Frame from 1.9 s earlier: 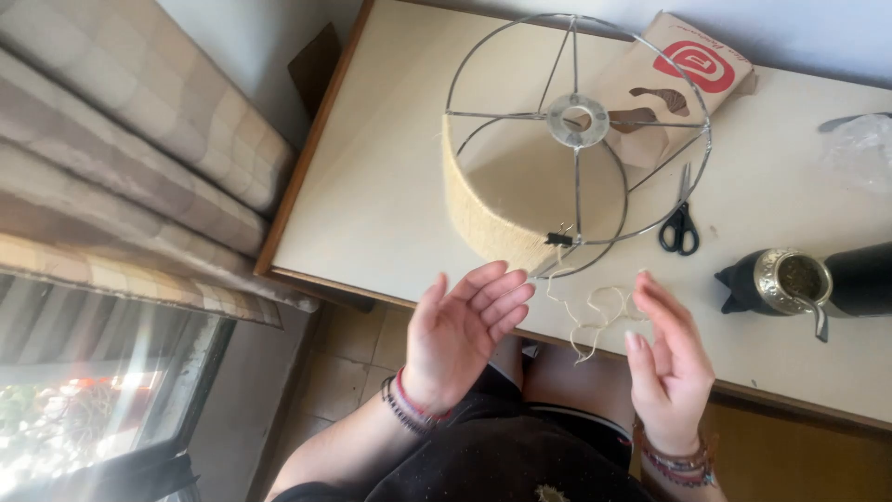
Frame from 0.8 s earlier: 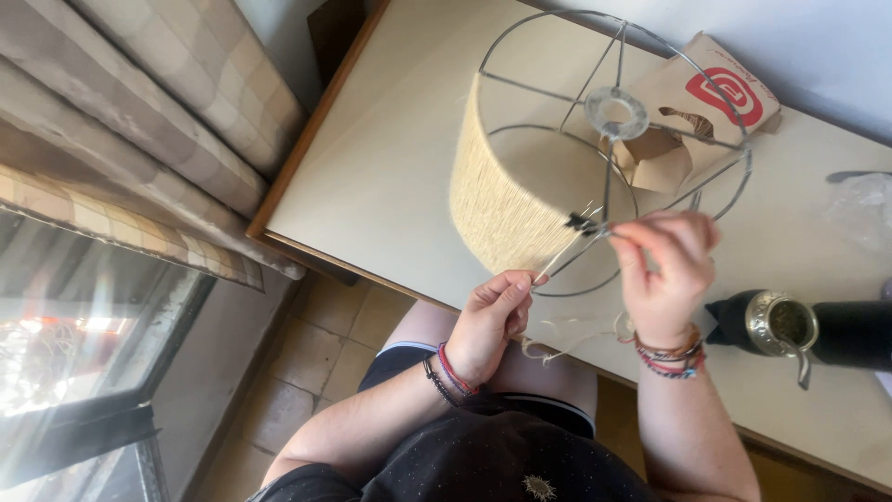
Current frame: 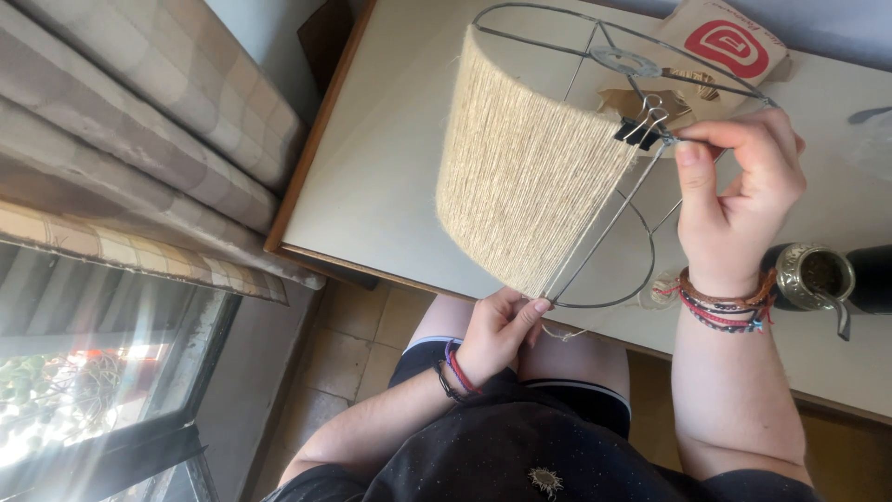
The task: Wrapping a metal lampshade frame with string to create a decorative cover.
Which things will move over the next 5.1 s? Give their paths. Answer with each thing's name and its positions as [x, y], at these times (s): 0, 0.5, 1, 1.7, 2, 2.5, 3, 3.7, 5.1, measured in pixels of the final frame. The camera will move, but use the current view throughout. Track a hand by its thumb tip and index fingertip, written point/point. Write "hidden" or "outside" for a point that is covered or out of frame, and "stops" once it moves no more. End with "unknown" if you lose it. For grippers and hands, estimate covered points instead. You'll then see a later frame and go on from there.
wire lampshade frame partly wrapped in string: [585, 160] [575, 168] [573, 158] [572, 152] [582, 148] [581, 155] [581, 155] [573, 160] [564, 160]
black binder clip: [637, 134] [635, 168] [721, 249] [662, 265] stops
small bundle of cream string: [661, 291] [661, 291] [661, 291] [661, 291] [661, 291] hidden hidden [611, 212] hidden
left hand: [544, 303]/[541, 316] [546, 312]/[542, 333] [533, 304]/[532, 324] [546, 288]/[562, 299] [553, 288]/[554, 305] [542, 317]/[540, 301] [614, 135]/[592, 133] [594, 90]/[566, 145] [610, 80]/[592, 101]
right hand: [687, 137]/[683, 139] [641, 147]/[647, 137] [740, 242]/[739, 237] [608, 282]/[596, 268] [564, 293]/[559, 271] [575, 300]/[561, 262] [559, 310]/[552, 267] [588, 142]/[582, 97] [576, 222]/[577, 228]

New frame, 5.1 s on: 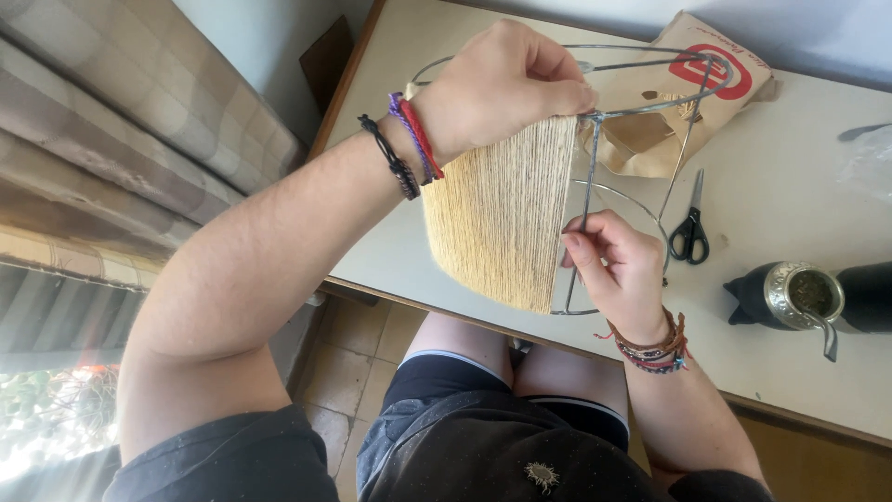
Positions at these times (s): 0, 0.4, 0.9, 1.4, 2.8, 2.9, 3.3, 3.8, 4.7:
wire lampshade frame partly wrapped in string: [557, 174] [563, 174] [572, 162] [572, 155] [554, 135] [551, 136] [568, 141] stops
small bundle of cream string: hidden hidden [598, 281] [597, 277] hidden hidden [586, 386] [505, 335] [505, 335]
left hand: [596, 99]/[580, 118] [603, 77]/[591, 96] [582, 396]/[589, 388] [508, 277]/[535, 264] [540, 267]/[553, 276] [542, 266]/[556, 273] [546, 273]/[557, 291] [558, 270]/[559, 291] [609, 129]/[621, 62]
right hand: [570, 236]/[571, 242] [575, 236]/[575, 245] [600, 196]/[595, 224] [595, 195]/[588, 213] [592, 312]/[587, 332] [595, 325]/[592, 339] [632, 273]/[636, 269] [571, 237]/[567, 245] [561, 255]/[563, 270]

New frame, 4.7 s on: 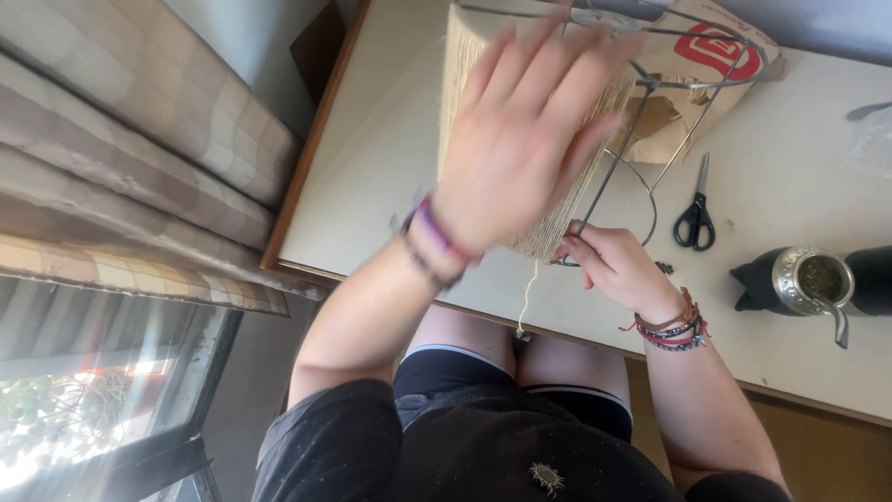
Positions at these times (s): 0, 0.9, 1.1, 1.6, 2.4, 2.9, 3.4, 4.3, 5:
wire lampshade frame partly wrapped in string: [578, 125] [572, 128] [570, 120] [553, 139] [564, 127] [569, 118] [571, 121] [550, 102] [560, 106]
left hand: [622, 111]/[636, 39] [561, 151]/[547, 165] [566, 114]/[548, 121] [597, 41]/[586, 78] [571, 335]/[574, 332] [543, 255]/[543, 269] [542, 255]/[550, 267] [543, 239]/[548, 254] [542, 246]/[546, 266]
right hand: [566, 242]/[568, 258] [600, 153]/[571, 96] [609, 152]/[603, 92] [561, 187]/[570, 199] [608, 142]/[599, 157] [616, 120]/[621, 139] [628, 120]/[636, 138] [630, 222]/[662, 252] [602, 275]/[604, 313]

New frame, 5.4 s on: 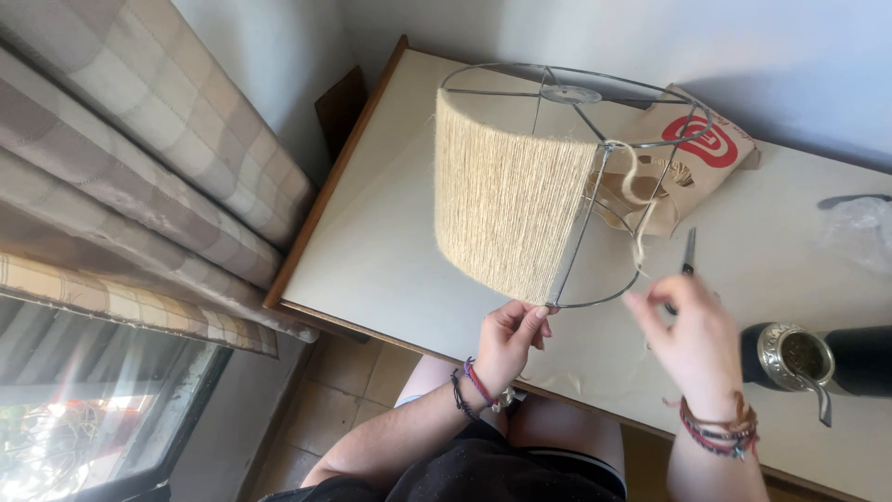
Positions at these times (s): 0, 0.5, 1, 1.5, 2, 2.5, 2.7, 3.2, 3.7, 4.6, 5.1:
wire lampshade frame partly wrapped in string: [557, 181] [556, 184] [549, 178] [560, 184] [566, 190] [565, 189] [563, 191] [557, 184] [562, 175] [579, 185] [575, 185]
small bundle of cream string: [613, 216] [641, 270] [604, 272] [578, 273] hidden hidden hidden [626, 146] [678, 298] [668, 291] [668, 291]
left hand: [543, 308]/[545, 327] [543, 310]/[551, 322] [541, 299]/[547, 313] [538, 308]/[541, 327] [540, 314]/[542, 334] [539, 317]/[541, 335] [537, 319]/[539, 338] [536, 311]/[538, 329] [538, 298]/[543, 314] [519, 283]/[518, 284] [558, 292]/[528, 295]
right hand: [629, 299]/[655, 300] [676, 240]/[668, 259] [611, 355]/[601, 360] [630, 281]/[655, 284] [627, 239]/[643, 215] [626, 206]/[620, 210] [696, 142]/[673, 168] [883, 336]/[819, 286] [611, 295]/[618, 300] [539, 308]/[549, 299] [534, 313]/[545, 309]

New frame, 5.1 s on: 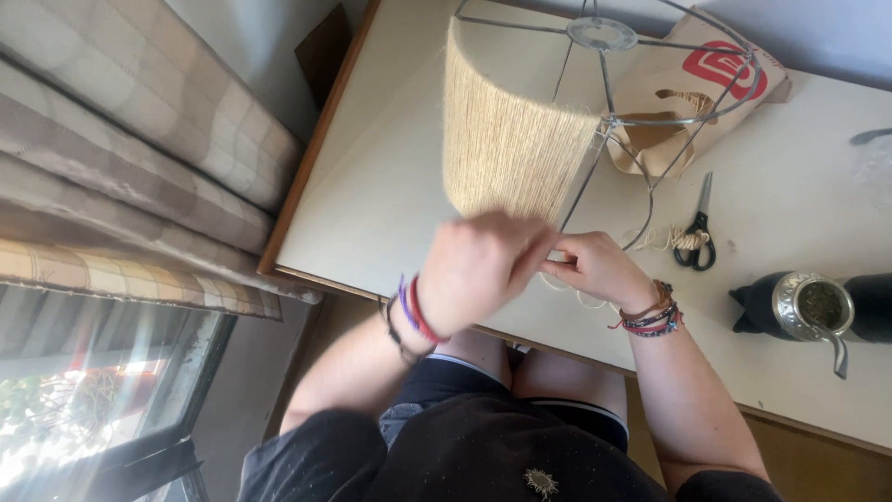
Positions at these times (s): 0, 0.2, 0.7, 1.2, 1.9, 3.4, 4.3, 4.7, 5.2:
wire lampshade frame partly wrapped in string: [583, 125] [582, 126] [576, 129] [569, 126] [573, 128] [581, 144] [560, 120] [560, 133] [557, 129]
small bundle of cream string: [684, 241] [684, 241] [684, 241] [684, 241] [684, 241] [684, 241] [684, 241] [656, 237] [624, 233]
left hand: [562, 246]/[530, 250] [600, 98]/[558, 123] [559, 151]/[557, 162] [557, 137]/[554, 158] [600, 98]/[594, 121] [543, 275]/[553, 287] [533, 253]/[545, 266] [538, 262]/[547, 280] [531, 256]/[545, 264]
right hand: [538, 267]/[550, 262] [542, 269]/[542, 251] [567, 196]/[563, 130] [547, 190]/[590, 141] [568, 177]/[586, 179] [637, 153]/[647, 160] [600, 332]/[602, 338] [612, 155]/[636, 130] [610, 307]/[589, 298]

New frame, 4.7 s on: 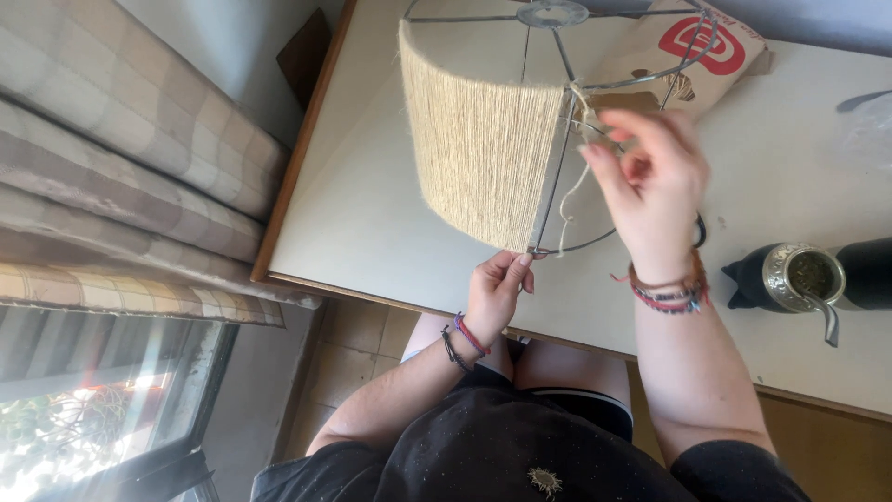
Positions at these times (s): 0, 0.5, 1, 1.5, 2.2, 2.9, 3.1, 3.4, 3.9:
small bundle of cream string: [640, 219] [607, 218] [578, 216] hidden hidden [619, 74] [618, 91] [591, 116] hidden
left hand: [528, 253]/[538, 270] [520, 248]/[535, 255] [524, 253]/[535, 267] [523, 264]/[526, 292] [517, 264]/[531, 274] [519, 246]/[532, 259] [521, 250]/[534, 262] [518, 256]/[525, 279] [514, 261]/[527, 269]
right hand: [586, 140]/[608, 113] [603, 294]/[582, 286] [607, 194]/[636, 185] [606, 131]/[619, 145] [646, 69]/[625, 78] [604, 314]/[593, 314] [599, 283]/[597, 287] [634, 215]/[648, 212] [563, 142]/[565, 109]

